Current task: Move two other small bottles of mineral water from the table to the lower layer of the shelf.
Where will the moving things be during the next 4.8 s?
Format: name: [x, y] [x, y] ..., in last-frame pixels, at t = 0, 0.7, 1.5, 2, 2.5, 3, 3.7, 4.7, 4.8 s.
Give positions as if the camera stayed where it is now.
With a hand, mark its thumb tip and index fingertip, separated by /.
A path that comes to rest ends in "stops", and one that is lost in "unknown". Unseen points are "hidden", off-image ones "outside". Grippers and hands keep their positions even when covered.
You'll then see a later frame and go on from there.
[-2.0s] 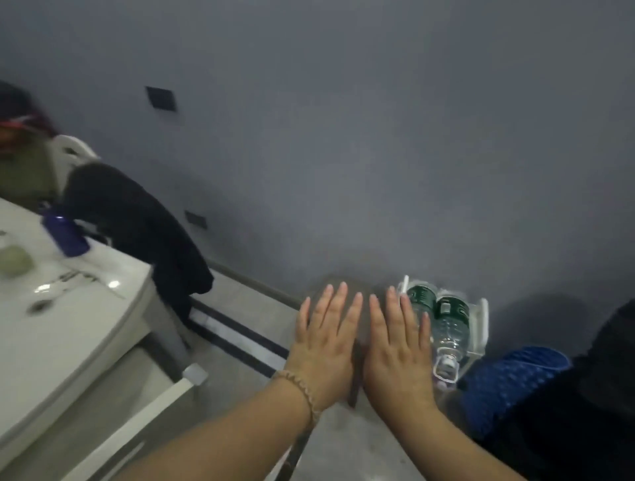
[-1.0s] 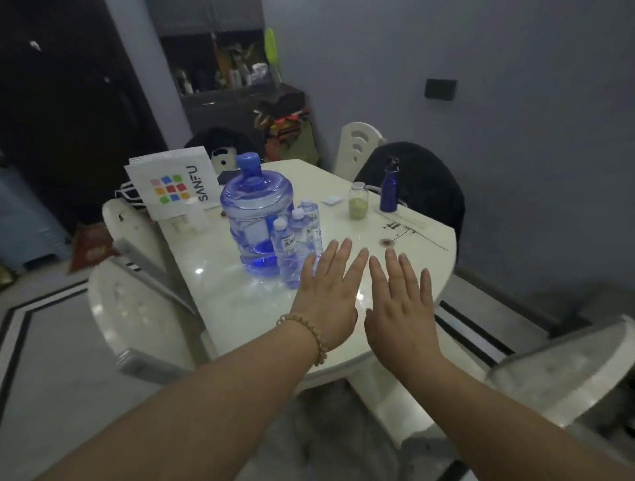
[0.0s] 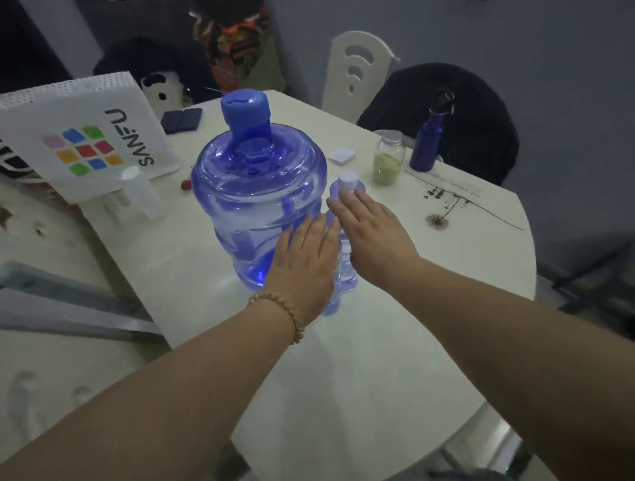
small clear water bottle: [332, 294] [315, 311] [324, 326] [323, 323] [340, 343] outside hidden outside outside
small clear water bottle: [345, 260] [363, 303] [363, 327] [362, 331] [387, 377] outside hidden outside outside
left hand: [333, 262]/[330, 212] [324, 352]/[346, 331] [349, 400]/[346, 354] [354, 396]/[350, 353] [348, 421]/[356, 376] outside unknown
right hand: [357, 241]/[334, 196] [373, 361]/[372, 317] [353, 387]/[359, 339] [354, 401]/[354, 349] [382, 466]/[378, 402] outside unknown

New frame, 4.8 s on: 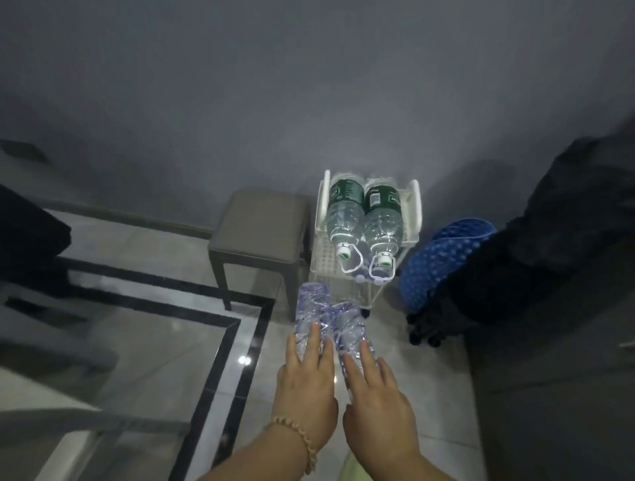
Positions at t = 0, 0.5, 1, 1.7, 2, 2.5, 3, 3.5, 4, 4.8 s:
small clear water bottle: [315, 317] [324, 276] [326, 261] [325, 264] [325, 263] [328, 258] stops
small clear water bottle: [350, 334] [342, 284] [338, 269] [338, 268] [339, 271] [340, 267] [340, 259] stops
left hand: [333, 388]/[325, 329] [329, 310]/[332, 282] [338, 282]/[338, 271] [338, 285]/[342, 270] [332, 286]/[338, 269] [329, 281]/[333, 264] [334, 273]/[331, 255] [333, 274]/[334, 257] [327, 287]/[328, 265] [243, 195]/[240, 120]
right hand: [345, 403]/[341, 346] [337, 315]/[342, 288] [339, 282]/[338, 268] [341, 282]/[341, 273] [338, 285]/[342, 272] [335, 280]/[337, 265] [338, 280]/[344, 262] [337, 287]/[344, 265] [332, 292]/[340, 269] [269, 219]/[275, 139]

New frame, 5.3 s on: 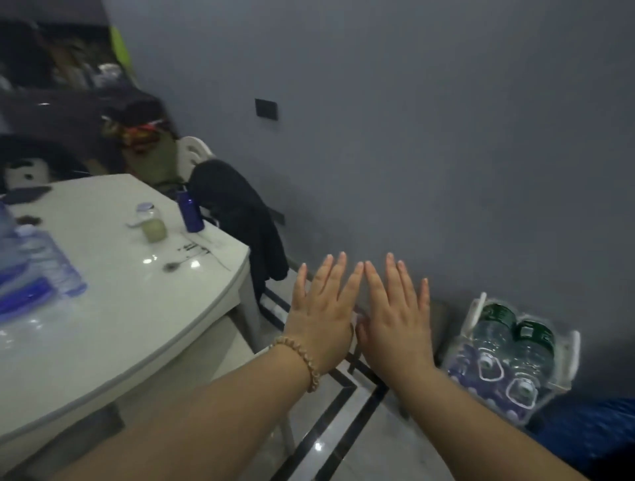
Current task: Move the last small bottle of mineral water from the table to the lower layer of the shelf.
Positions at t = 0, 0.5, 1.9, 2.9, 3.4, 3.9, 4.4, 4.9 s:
small clear water bottle: [54, 262] [54, 262] [54, 262] [32, 372] [35, 368] [98, 373] outside [476, 410]
left hand: [350, 308]/[357, 259] outside outside outside/[17, 343] outside/[25, 338] [35, 365]/[35, 347] outside [452, 388]/[509, 392]
right hand: [357, 318]/[369, 262] outside [25, 254]/[13, 223] outside/[12, 365] outside/[11, 345] [11, 438]/[20, 369] outside [473, 466]/[478, 399]

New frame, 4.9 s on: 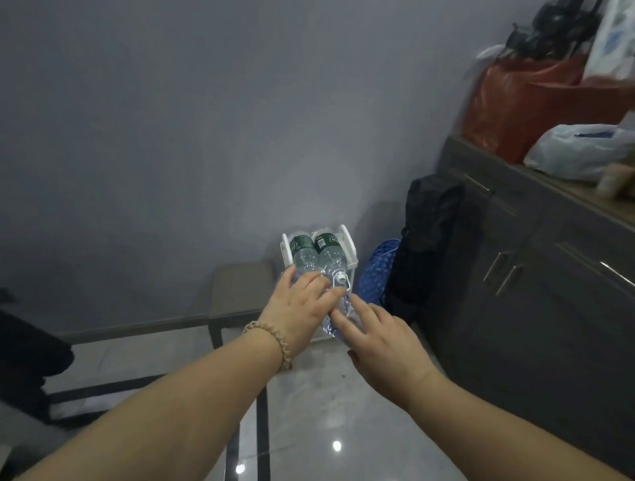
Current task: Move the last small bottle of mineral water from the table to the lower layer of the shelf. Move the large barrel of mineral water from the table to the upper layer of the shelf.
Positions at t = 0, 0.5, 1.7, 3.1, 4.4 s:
small clear water bottle: [332, 310] [336, 245] [315, 229] [317, 221] hidden
left hand: [312, 310]/[342, 281] [325, 244]/[338, 224] [315, 254]/[310, 238] [322, 238]/[315, 217] outside
right hand: [353, 346]/[331, 301] [361, 267]/[340, 237] [312, 244]/[315, 229] [320, 233]/[323, 217] outside

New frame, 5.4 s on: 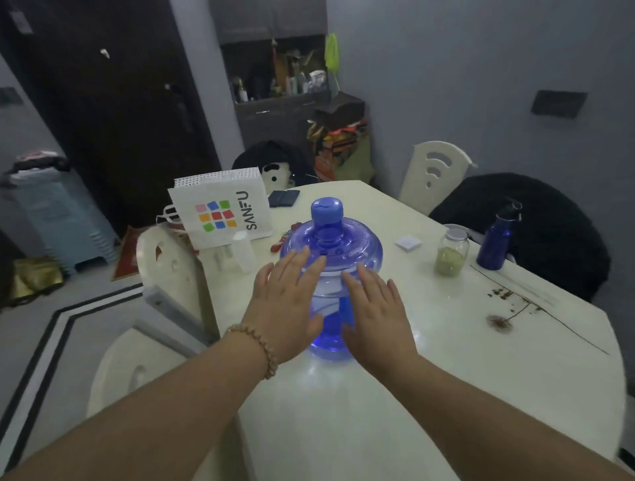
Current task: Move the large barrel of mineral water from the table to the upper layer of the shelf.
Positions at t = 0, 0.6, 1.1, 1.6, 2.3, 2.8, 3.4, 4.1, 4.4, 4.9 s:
large blue water barrel: [330, 280] [328, 289] [331, 296] [319, 356] outside [310, 472] [309, 479] outside outside hidden
left hand: [327, 308]/[322, 251] [321, 233]/[326, 192] [335, 234]/[345, 209] [325, 292]/[334, 260] [330, 460]/[335, 397] [332, 441]/[349, 400] [336, 431]/[343, 417] outside outside unknown
right hand: [344, 318]/[344, 269] [323, 298]/[321, 248] [319, 312]/[321, 265] [317, 381]/[309, 329] outside/[309, 476] outside/[290, 475] outside/[312, 476] outside outside unknown

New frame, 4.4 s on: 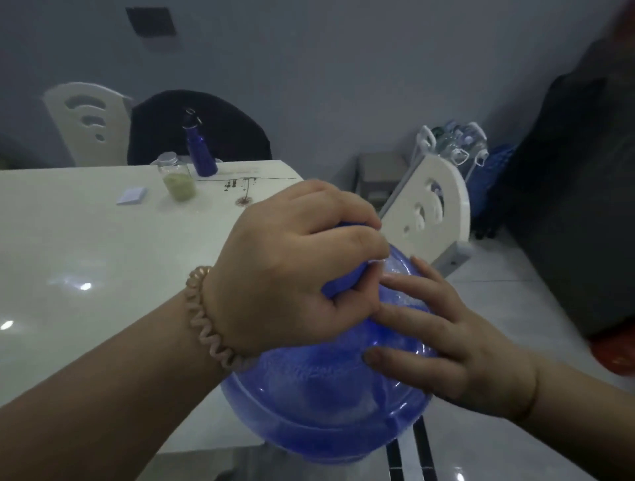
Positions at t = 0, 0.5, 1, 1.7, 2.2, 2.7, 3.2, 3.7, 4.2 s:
large blue water barrel: [329, 357] outside outside [630, 135] [551, 95] [476, 75] [442, 59] [409, 78] [400, 93]
left hand: [374, 247]/[369, 244] outside outside outside [555, 66]/[549, 68] [477, 54]/[475, 54] [439, 43]/[438, 41] [411, 63]/[410, 64] [401, 81]/[400, 81]
right hand: [370, 356]/[360, 329] outside outside outside [553, 103]/[552, 95] [482, 82]/[479, 77] [446, 66]/[443, 62] [415, 84]/[412, 80] [405, 102]/[403, 95]

